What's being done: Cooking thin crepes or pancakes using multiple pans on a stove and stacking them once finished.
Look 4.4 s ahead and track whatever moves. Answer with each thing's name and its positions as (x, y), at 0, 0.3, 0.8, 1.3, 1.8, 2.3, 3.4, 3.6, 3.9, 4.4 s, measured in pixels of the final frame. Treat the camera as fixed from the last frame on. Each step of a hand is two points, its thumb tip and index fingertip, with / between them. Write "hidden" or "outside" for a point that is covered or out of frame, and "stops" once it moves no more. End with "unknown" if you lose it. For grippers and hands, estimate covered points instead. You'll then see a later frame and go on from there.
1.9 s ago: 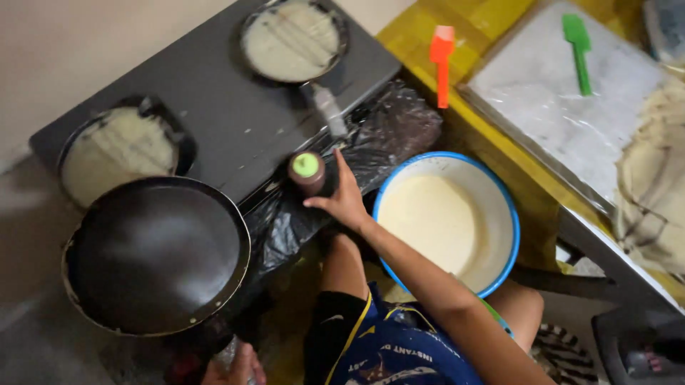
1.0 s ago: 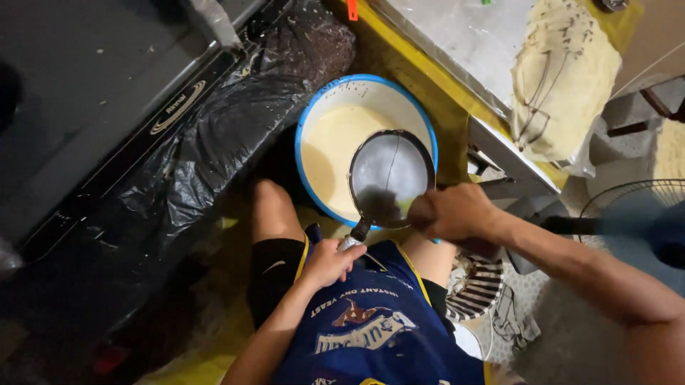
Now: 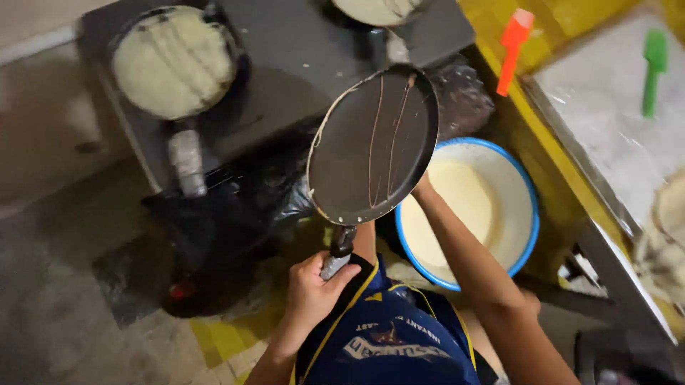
black crepe pan with wrapped handle: (372, 144) (452, 205) (485, 219) (502, 213) (494, 194) (518, 185) (539, 237) (508, 223) (525, 243) (498, 223)
chocolate squeeze bottle with green cap: (439, 160) (385, 130) stops
ladle with green handle: (479, 287) (471, 282) (529, 272) (520, 253) (544, 212) (522, 238) (564, 249) (529, 264) (483, 280) (479, 286)
left hand: (357, 269)/(337, 275) (390, 275)/(371, 281) (400, 250)/(373, 248) (421, 232)/(408, 245) (417, 223)/(411, 245) (448, 242)/(440, 256) (434, 268)/(418, 274) (416, 253)/(393, 244) (404, 257)/(398, 245) (416, 252)/(401, 252)
right hand: (391, 163)/(404, 148) (479, 289)/(495, 276) (567, 312)/(570, 306) (558, 316)/(568, 291) (570, 281)/(590, 253) (568, 316)/(573, 287) (577, 313)/(591, 299) (544, 316)/(554, 308) (503, 311)/(503, 298) (493, 304)/(501, 293)

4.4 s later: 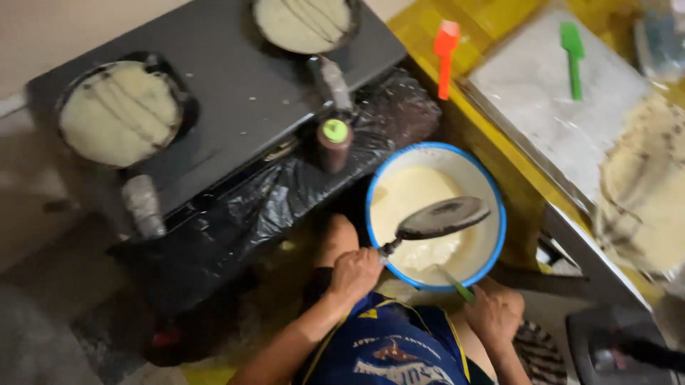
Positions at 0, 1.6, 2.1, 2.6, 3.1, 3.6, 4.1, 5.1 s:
black crepe pan with wrapped handle: (443, 218) (148, 126) stops
black crepe pan with wrapped handle: (120, 113) (550, 189) (650, 195) (646, 196) (665, 188) (573, 128) (208, 197) (449, 245)
chocolate squeeze bottle with green cap: (334, 143) (334, 143) (334, 143) (334, 143) (334, 143) (334, 143) (334, 143) (521, 270)
ladle with green handle: (454, 282) (475, 297) stops
thin crepe with chocolate stripes: (120, 113) (552, 189) hidden hidden hidden (666, 193) stops
right hand: (468, 298)/(475, 287) (555, 287)/(541, 279) (621, 276)/(664, 255) (639, 279)/(668, 256) (654, 280)/outside (542, 243)/(543, 256) (316, 179)/(359, 130) (493, 274)/(522, 243)

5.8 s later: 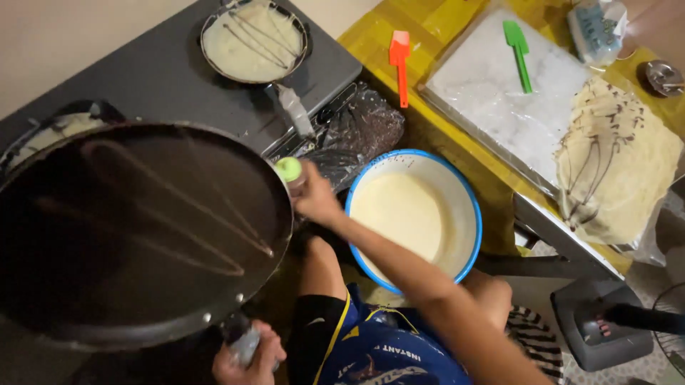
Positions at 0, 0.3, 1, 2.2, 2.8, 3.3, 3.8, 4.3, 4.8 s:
black crepe pan with wrapped handle: (134, 235) (290, 207) (401, 214) (392, 179) (432, 232) (448, 222) (457, 228) (452, 233) (416, 220)
ladle with green handle: hidden hidden (488, 250) (467, 202) (482, 230) (520, 240) (516, 229) (483, 227) (464, 258)
left hand: (274, 332)/(268, 330) (315, 322)/(310, 317) (361, 268)/(337, 270) (379, 259)/(382, 269) (400, 256)/(388, 274) (401, 280)/(390, 289) (406, 285)/(401, 296) (400, 290)/(396, 303) (371, 280)/(348, 276)
right hand: (290, 200)/(294, 165) (357, 231)/(351, 218) (531, 276)/(532, 274) (512, 253)/(509, 228) (508, 274)/(513, 253) (547, 299)/(555, 277) (533, 280)/(545, 259) (503, 272)/(509, 253) (482, 289)/(486, 281)

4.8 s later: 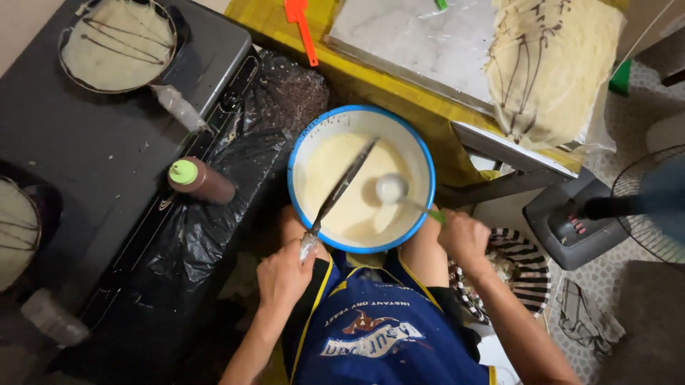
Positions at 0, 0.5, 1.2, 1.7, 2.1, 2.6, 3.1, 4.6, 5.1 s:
black crepe pan with wrapped handle: (347, 182) (363, 180) (279, 95) (125, 47) (131, 57) stops
black crepe pan with wrapped handle: (118, 44) (118, 44) (121, 43) (355, 35) (544, 98) (533, 85) (534, 86) (550, 67) (289, 98)
ladle with green handle: (415, 203) (407, 225) (417, 228) (423, 230) stops
thin crepe with chocolate stripes: (118, 44) (118, 44) (119, 42) (353, 36) (541, 98) hidden hidden hidden (546, 64)
left hand: (319, 252)/(298, 255) (317, 246)/(306, 233) (294, 180)/(303, 203) (183, 89)/(198, 99) (169, 114)/(203, 123) (315, 210)/(335, 218) (344, 215)/(357, 222) (348, 222)/(361, 227) (382, 215)/(374, 203)
right hand: (440, 228)/(444, 219) (433, 238)/(425, 234) (151, 91)/(153, 99) (428, 129)/(427, 137) (525, 196)/(513, 195) (541, 170)/(560, 145) (545, 174)/(563, 144) (558, 165)/(582, 129) (384, 201)/(350, 212)

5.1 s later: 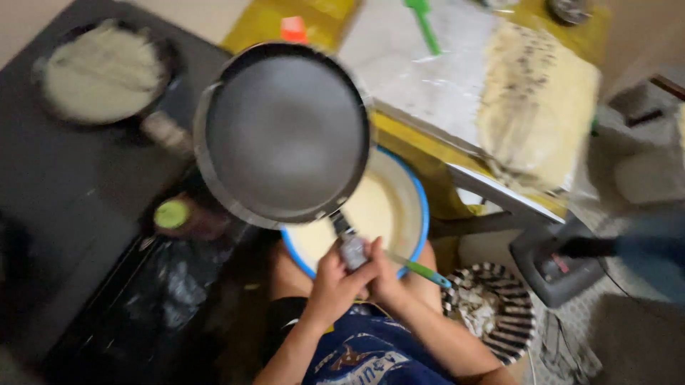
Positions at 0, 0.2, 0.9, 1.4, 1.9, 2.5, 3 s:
black crepe pan with wrapped handle: (285, 134) (132, 221) (276, 236) (368, 236) (211, 211) (257, 224) (333, 215)
chocolate squeeze bottle with green cap: (189, 219) (226, 226) (354, 250) (433, 241) (342, 190) (205, 195) (205, 195)
ladle with green handle: (413, 266) (413, 266) (413, 266) (413, 266) (413, 266) (413, 266) (410, 234)
left hand: (380, 262)/(371, 248) (255, 312)/(257, 304) (283, 322)/(283, 337) (351, 311)/(343, 327) (272, 316)/(267, 317) (282, 335)/(280, 337) (310, 283)/(294, 295)
right hand: (379, 242)/(343, 251) (271, 250)/(284, 268) (334, 283)/(341, 228) (418, 259)/(425, 218) (324, 204)/(333, 167) (357, 255)/(355, 230) (438, 247)/(440, 244)

